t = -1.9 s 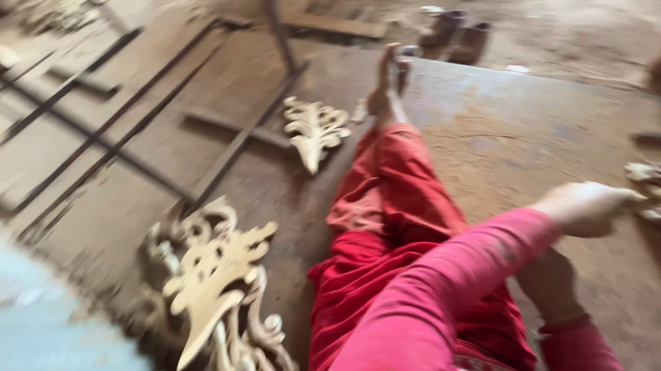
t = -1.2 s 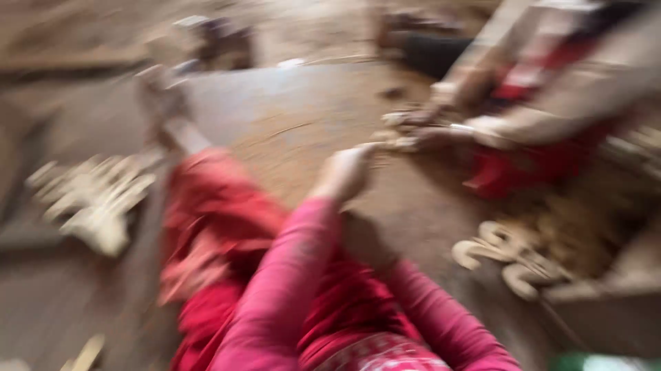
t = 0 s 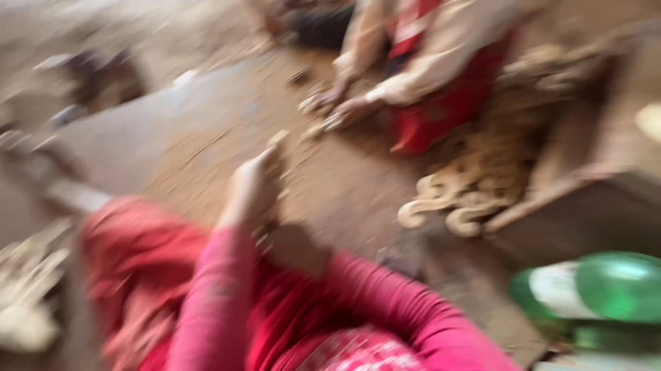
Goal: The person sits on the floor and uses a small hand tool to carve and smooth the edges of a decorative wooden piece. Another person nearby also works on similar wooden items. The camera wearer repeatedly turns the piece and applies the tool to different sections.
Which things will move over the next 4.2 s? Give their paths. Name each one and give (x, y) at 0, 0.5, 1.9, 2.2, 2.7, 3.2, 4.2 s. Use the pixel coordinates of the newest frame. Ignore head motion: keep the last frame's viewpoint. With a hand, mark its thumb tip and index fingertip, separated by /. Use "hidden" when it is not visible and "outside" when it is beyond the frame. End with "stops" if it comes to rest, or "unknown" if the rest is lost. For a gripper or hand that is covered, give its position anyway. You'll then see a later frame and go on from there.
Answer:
carved wooden ornament: (275, 180) (275, 184) (284, 184) (283, 185) (273, 195) (283, 186) (292, 161)
left hand: (273, 170)/(275, 149) (281, 170)/(282, 154) (275, 175)/(282, 162) (275, 174)/(281, 160) (279, 177)/(286, 155) (281, 178)/(285, 156) (291, 168)/(299, 151)
right hand: (265, 252)/(267, 254) (279, 242)/(268, 223) (267, 246)/(257, 231) (271, 245)/(258, 228) (271, 242)/(260, 224) (273, 247)/(263, 224) (276, 243)/(272, 233)

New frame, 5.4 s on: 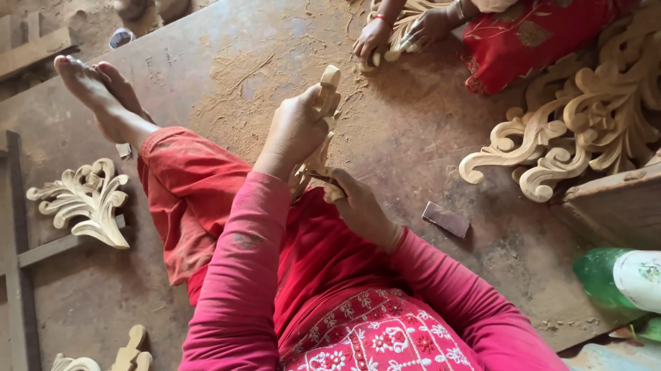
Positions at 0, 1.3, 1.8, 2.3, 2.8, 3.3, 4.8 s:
carved wooden ornament: (321, 139) (327, 109) (327, 108) (310, 126) (308, 132) (311, 118) (346, 100)
small folded sandpaper strip: (319, 177) hidden hidden (305, 167) (311, 166) hidden hidden
left hand: (326, 120)/(326, 95) (325, 115)/(329, 92) (326, 105)/(335, 74) (310, 109)/(311, 83) (312, 111)/(310, 88) (313, 108)/(316, 84) (339, 110)/(354, 82)
right hand: (332, 189)/(325, 176) (307, 171)/(311, 173) (310, 169)/(313, 168) (308, 172)/(315, 173) (312, 170)/(317, 167) (300, 179)/(297, 167) (321, 166)/(322, 171)

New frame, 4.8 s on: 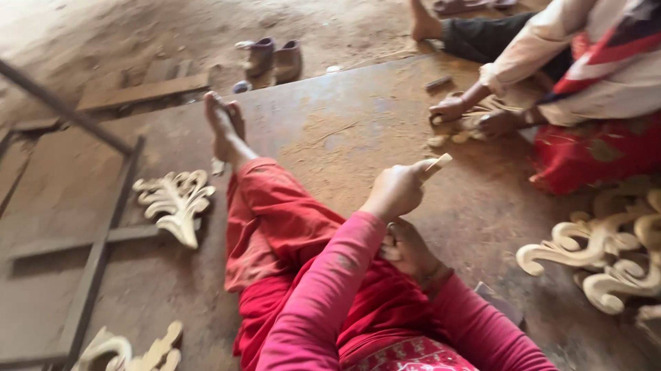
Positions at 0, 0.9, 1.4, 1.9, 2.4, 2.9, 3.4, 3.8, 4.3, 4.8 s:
carved wooden ornament: (423, 173) (433, 157) (428, 144) (432, 151) (413, 163) (406, 163) (408, 168) (394, 184) (340, 205) (356, 197)
small folded sandpaper strip: hidden hidden hidden hidden hidden hidden hidden hidden (358, 245) (357, 228)
left hand: (416, 179)/(434, 160) (425, 174)/(438, 150) (421, 167)/(434, 139) (424, 167)/(440, 143) (408, 176)/(424, 151) (408, 172)/(420, 146) (402, 173)/(417, 150) (389, 180)/(404, 156) (312, 203)/(314, 183) (351, 202)/(349, 176)
right hand: (385, 224)/(385, 229) (387, 228)/(388, 224) (389, 226)/(388, 219) (391, 241)/(394, 235) (377, 237)/(379, 226) (380, 235)/(380, 226) (371, 237)/(375, 236) (366, 240)/(360, 233) (368, 255)/(359, 243) (364, 237)/(361, 227)

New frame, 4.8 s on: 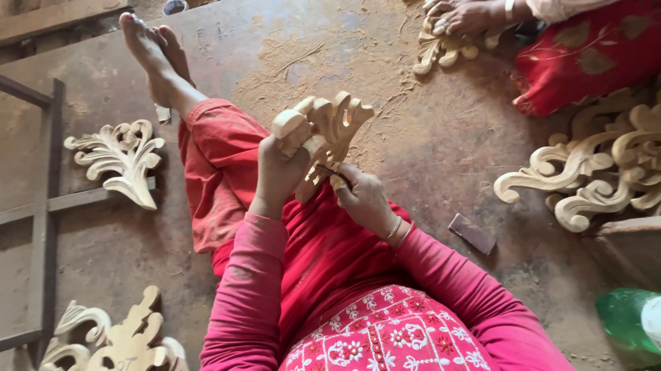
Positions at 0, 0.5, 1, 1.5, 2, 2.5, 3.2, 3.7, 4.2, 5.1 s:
carved wooden ornament: (322, 136) (354, 124) (352, 130) (353, 126) (347, 126) (344, 133) (346, 137) (344, 134) (350, 136) (350, 127)
small folded sandpaper strip: (326, 170) hidden hidden hidden hidden hidden hidden (324, 176) (346, 169) hidden
left hand: (316, 142)/(312, 112) (358, 130)/(357, 100) (342, 133)/(351, 98) (346, 129)/(353, 97) (337, 131)/(344, 102) (332, 136)/(341, 101) (345, 137)/(344, 109) (329, 136)/(337, 108) (345, 137)/(348, 107) (344, 133)/(347, 104)
right hand: (335, 179)/(331, 169) (335, 177)/(332, 170) (336, 178)/(327, 172) (337, 182)/(333, 179) (335, 181)/(328, 173) (327, 176)/(318, 166) (326, 185)/(321, 173) (322, 184)/(314, 170) (337, 170)/(335, 167) (330, 167)/(332, 166)

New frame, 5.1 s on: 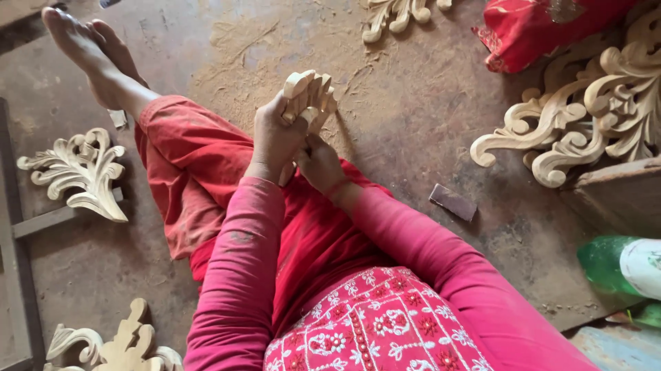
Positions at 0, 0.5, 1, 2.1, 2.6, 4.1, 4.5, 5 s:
left hand: (307, 113)/(305, 81) (301, 113)/(303, 78) (303, 113)/(304, 76) (304, 112)/(301, 86) (304, 107)/(302, 75) (305, 103)/(305, 75) (311, 104)/(310, 69) (316, 104)/(314, 79)
right hand: (302, 150)/(303, 149) (303, 148)/(304, 145) (304, 150)/(309, 150) (303, 146)/(308, 141) (302, 147)/(306, 147) (308, 142)/(310, 134) stops

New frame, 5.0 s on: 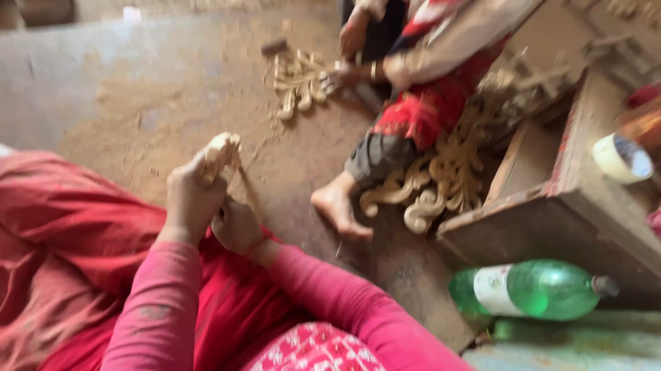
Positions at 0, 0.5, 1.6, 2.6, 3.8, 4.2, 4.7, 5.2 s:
carved wooden ornament: (220, 163) (223, 159) (222, 163) (213, 165) (206, 179) (223, 176) (225, 161) (229, 163)
left hand: (221, 172)/(219, 149) (220, 167)/(218, 138) (224, 174)/(221, 146) (201, 178)/(199, 156) (192, 206)/(183, 201) (202, 183)/(204, 155) (219, 171)/(217, 153) (225, 175)/(220, 155)
right hand: (212, 207)/(213, 200) (215, 203)/(214, 200) (210, 203)/(213, 192) (235, 221)/(235, 225) (208, 225)/(202, 223) (212, 220)/(202, 212) (211, 218)/(204, 220) (218, 221)/(214, 222)

